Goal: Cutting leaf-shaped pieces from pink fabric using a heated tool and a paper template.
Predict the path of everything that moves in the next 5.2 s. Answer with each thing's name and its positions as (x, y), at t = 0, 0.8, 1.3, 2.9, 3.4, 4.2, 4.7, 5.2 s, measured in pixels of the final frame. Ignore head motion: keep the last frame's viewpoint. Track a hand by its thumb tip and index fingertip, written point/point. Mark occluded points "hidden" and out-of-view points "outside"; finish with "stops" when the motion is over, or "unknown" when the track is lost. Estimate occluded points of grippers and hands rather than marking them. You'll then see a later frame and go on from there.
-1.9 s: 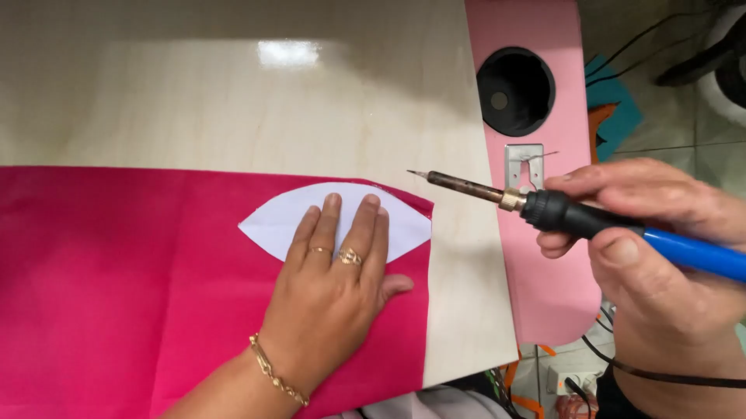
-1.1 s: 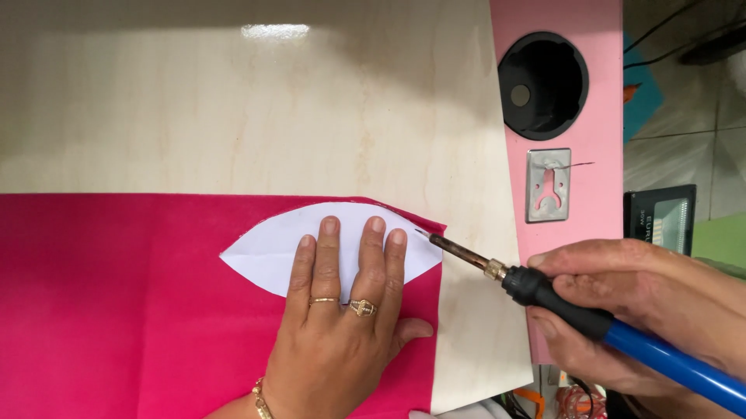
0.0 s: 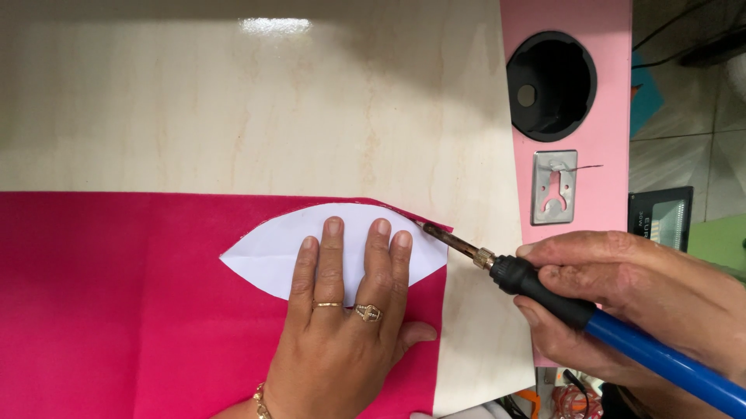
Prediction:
blue and black soldering iron: (554, 298) (554, 301) (552, 301) hidden hidden (571, 328) (576, 329) (582, 331)
right hand: (518, 307)/(518, 274) (517, 322)/(510, 285) (513, 324)/(501, 285) unknown

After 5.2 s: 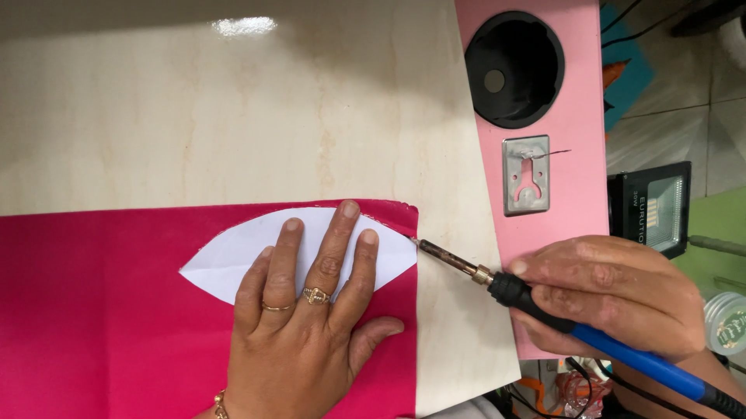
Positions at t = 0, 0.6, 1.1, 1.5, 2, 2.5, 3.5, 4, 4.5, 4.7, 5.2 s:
blue and black soldering iron: (542, 313) (553, 317) (553, 316) (554, 316) (552, 311) (591, 288) (448, 222) (391, 210) (388, 194) (346, 196) (291, 210)
left hand: (414, 320)/(368, 231) (413, 319)/(370, 232) (411, 316)/(370, 232) (413, 316)/(371, 231) (412, 316)/(370, 234) (411, 318)/(367, 238) (415, 327)/(356, 240) (418, 335)/(357, 253) (419, 334)/(339, 237) stops
right hand: (506, 318)/(530, 296) (525, 338)/(542, 303) (524, 339)/(544, 303) (524, 336)/(540, 304) (519, 329)/(541, 296) (551, 287)/(584, 258) (415, 231)/(434, 197) (366, 222)/(379, 189) (363, 208)/(372, 181) (319, 212)/(336, 186) (268, 230)/(282, 205)

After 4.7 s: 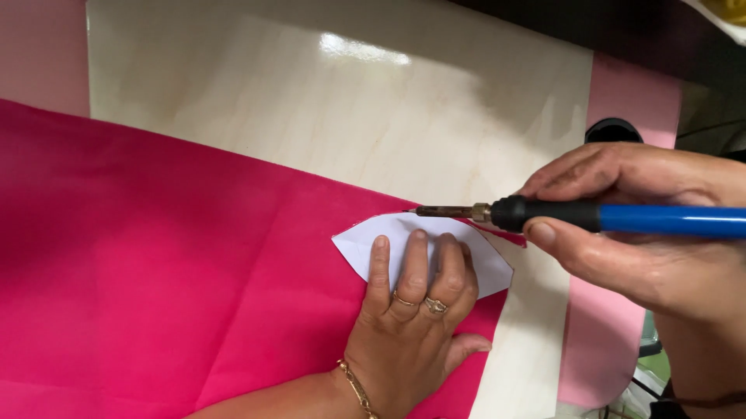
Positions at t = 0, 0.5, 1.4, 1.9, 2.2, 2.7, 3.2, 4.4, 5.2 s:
blue and black soldering iron: (557, 215) (516, 214) (533, 209) (542, 202) (545, 199) (552, 198) (559, 201) (572, 211) (579, 219)
right hand: (523, 221)/(550, 207) (483, 224)/(506, 209) (504, 225)/(535, 205) (520, 216)/(535, 190) (524, 212)/(536, 189) (530, 212)/(542, 187) (539, 210)/(548, 190) (549, 220)/(560, 200) (555, 230)/(569, 207)

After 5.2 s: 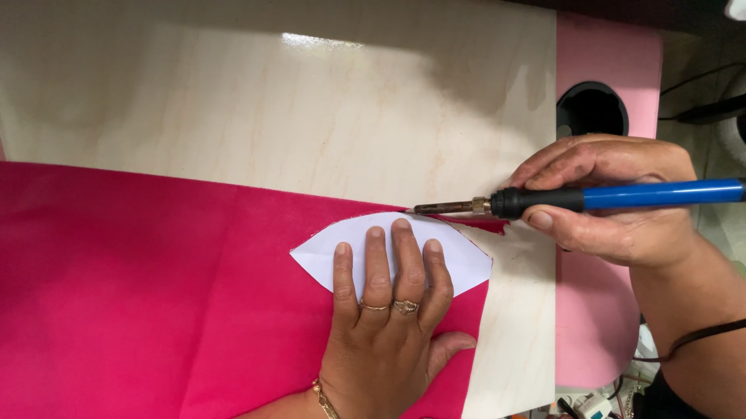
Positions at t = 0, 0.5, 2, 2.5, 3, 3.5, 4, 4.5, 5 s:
blue and black soldering iron: (548, 200) (557, 205) outside outside outside (436, 194) (389, 184) (363, 184) (361, 182)
left hand: (486, 339)/(430, 244) (487, 339)/(432, 243) (476, 339)/(430, 244) (473, 337)/(431, 245) (471, 338)/(428, 249) (477, 342)/(440, 253) (479, 343)/(451, 255) (479, 341)/(447, 253) (482, 342)/(446, 252)
right hand: (524, 214)/(537, 188) (530, 220)/(547, 195) outside outside (732, 277)/(707, 227) (425, 192)/(416, 193) (384, 183)/(375, 194) (354, 195)/(349, 194) (348, 196)/(347, 196)

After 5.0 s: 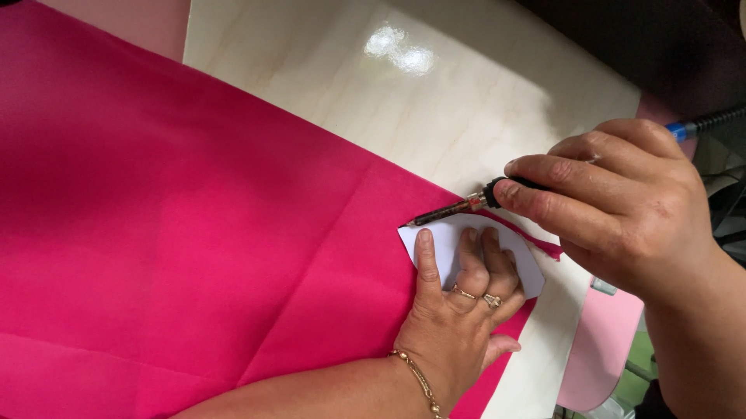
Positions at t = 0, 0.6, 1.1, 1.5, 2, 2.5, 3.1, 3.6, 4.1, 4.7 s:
blue and black soldering iron: (532, 182) (531, 177) (541, 175) (553, 175) (567, 179) (579, 181) (590, 189) (598, 192) (610, 196) (628, 206)
right hand: (518, 190)/(505, 190) (521, 175)/(509, 189) (531, 173)/(517, 187) (547, 170)/(526, 186) (562, 173)/(540, 188) (574, 173)/(551, 191) (586, 179)/(564, 194) (596, 182)/(573, 197) (608, 189)/(583, 199) (625, 199)/(601, 208)

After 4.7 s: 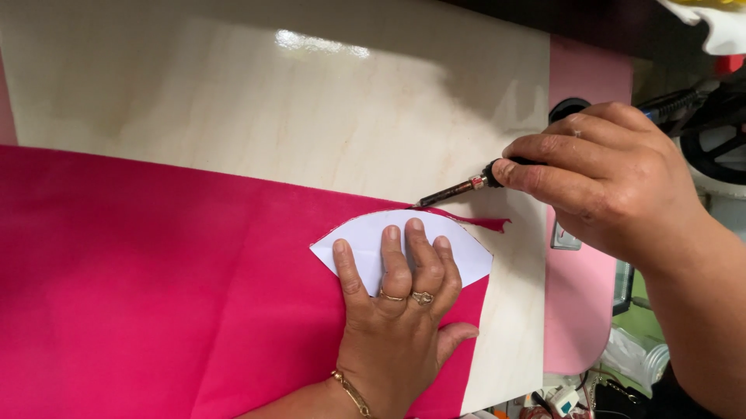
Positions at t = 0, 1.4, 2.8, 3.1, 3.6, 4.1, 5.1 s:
blue and black soldering iron: (527, 162) (562, 182) (566, 233) (568, 237) stops
right hand: (522, 155)/(502, 169) (548, 180)/(532, 188) (574, 226)/(539, 227) (567, 233)/(543, 232) (564, 237)/(542, 233) stops

